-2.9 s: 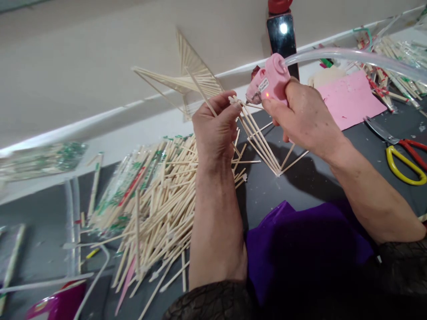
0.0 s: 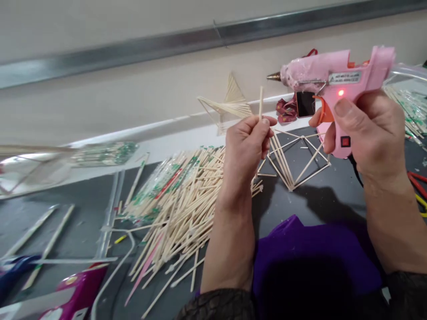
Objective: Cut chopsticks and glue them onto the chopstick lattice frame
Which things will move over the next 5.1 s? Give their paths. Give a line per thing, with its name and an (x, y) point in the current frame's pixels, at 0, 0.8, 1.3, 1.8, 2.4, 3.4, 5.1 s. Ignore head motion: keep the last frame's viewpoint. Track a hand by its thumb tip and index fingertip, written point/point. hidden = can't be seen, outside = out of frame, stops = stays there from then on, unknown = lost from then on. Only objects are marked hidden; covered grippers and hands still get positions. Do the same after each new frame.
pink hot glue gun: hidden hidden hidden hidden outside hidden (328, 160)
wooden chopstick: (260, 123) (267, 123) (267, 123) (247, 112) (330, 123) (331, 149) (265, 160)
chopstick lattice frame: (294, 158) (294, 158) (294, 158) (294, 158) (294, 158) (294, 158) (272, 165)
left hand: (188, 122)/(192, 130) (191, 126)/(197, 131) (190, 126)/(198, 130) (166, 103)/(177, 112) (216, 121)/(225, 129) (225, 143)/(228, 142) (191, 136)/(187, 131)
right hand: (241, 104)/(236, 120) (231, 113)/(223, 120) (229, 112)/(226, 121) (265, 98)/(259, 109) (275, 144)/(272, 150) (232, 147)/(232, 150) (213, 146)/(205, 148)

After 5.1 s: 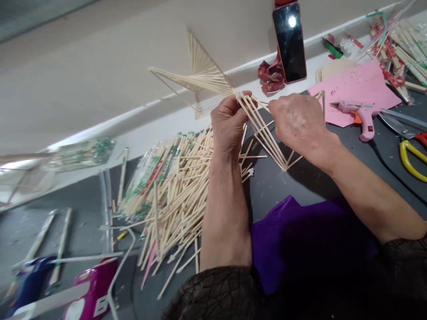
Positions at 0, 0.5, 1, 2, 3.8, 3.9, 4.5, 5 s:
wooden chopstick: (266, 127) (264, 128) (263, 128) (263, 129) hidden hidden (273, 101) (271, 101)
chopstick lattice frame: (275, 132) (273, 132) (272, 133) (271, 134) (273, 130) (271, 127) (276, 113) (271, 114)
left hand: (171, 107)/(166, 100) (168, 104)/(165, 104) (168, 104)/(166, 105) (167, 105)/(167, 105) (168, 107)/(164, 102) (169, 111)/(164, 101) (180, 141)/(176, 139) (196, 147)/(193, 145)
right hand: (198, 116)/(191, 121) (198, 119)/(192, 124) (191, 125)/(188, 123) (189, 126)/(183, 127) unknown

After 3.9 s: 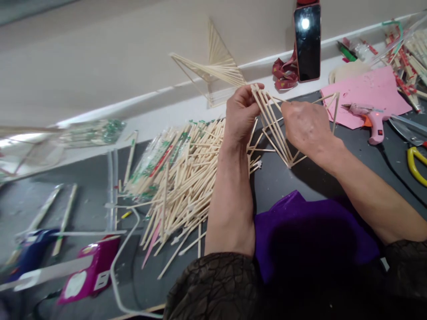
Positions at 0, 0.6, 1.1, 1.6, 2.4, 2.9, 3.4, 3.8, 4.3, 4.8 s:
wooden chopstick: hidden (287, 104) (286, 103) (287, 113) (276, 122) stops
chopstick lattice frame: (284, 127) (294, 111) (291, 110) (297, 119) (283, 128) stops
left hand: (184, 106)/(179, 95) (192, 134)/(188, 132) (206, 142)/(203, 140) (191, 134)/(188, 136) (181, 92)/(175, 90) stops

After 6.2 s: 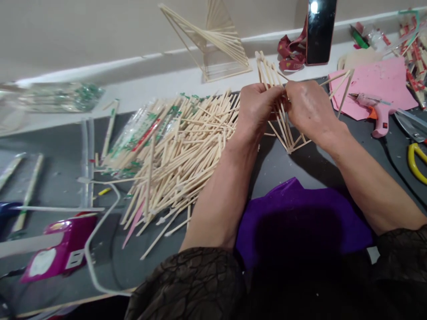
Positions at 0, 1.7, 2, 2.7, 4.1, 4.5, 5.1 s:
wooden chopstick: (283, 105) (293, 114) (290, 109) (289, 106) (296, 107) (296, 107) (292, 105)
chopstick lattice frame: (294, 111) (306, 117) (303, 115) (300, 111) (311, 107) (311, 108) (305, 105)

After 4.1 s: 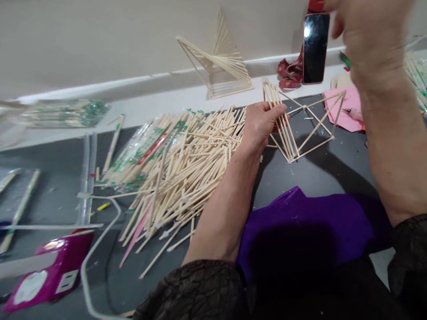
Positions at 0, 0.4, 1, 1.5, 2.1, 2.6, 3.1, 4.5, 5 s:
wooden chopstick: (286, 122) (286, 121) (282, 120) (281, 126) (278, 129) (276, 129) (275, 129) (284, 131) (276, 138)
chopstick lattice frame: (298, 122) (298, 122) (294, 119) (293, 126) (291, 128) (289, 128) (288, 128) (297, 131) (291, 135)

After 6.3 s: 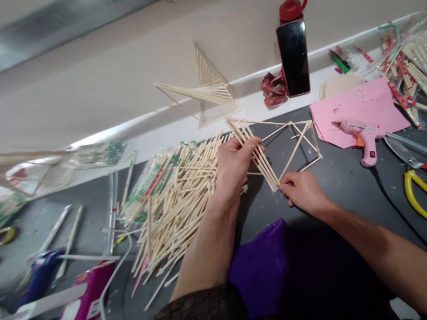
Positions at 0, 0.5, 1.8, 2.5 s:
wooden chopstick: (262, 154) (264, 140) (273, 137) hidden
wooden chopstick: hidden hidden (293, 116) (211, 232)
chopstick lattice frame: (276, 149) (279, 137) (293, 135) (345, 174)
left hand: (174, 143)/(174, 145) (174, 142)/(176, 145) (175, 134)/(180, 144) (214, 199)/(201, 205)
right hand: (198, 190)/(196, 195) (198, 188)/(197, 194) (197, 187)/(198, 189) (210, 201)/(208, 196)

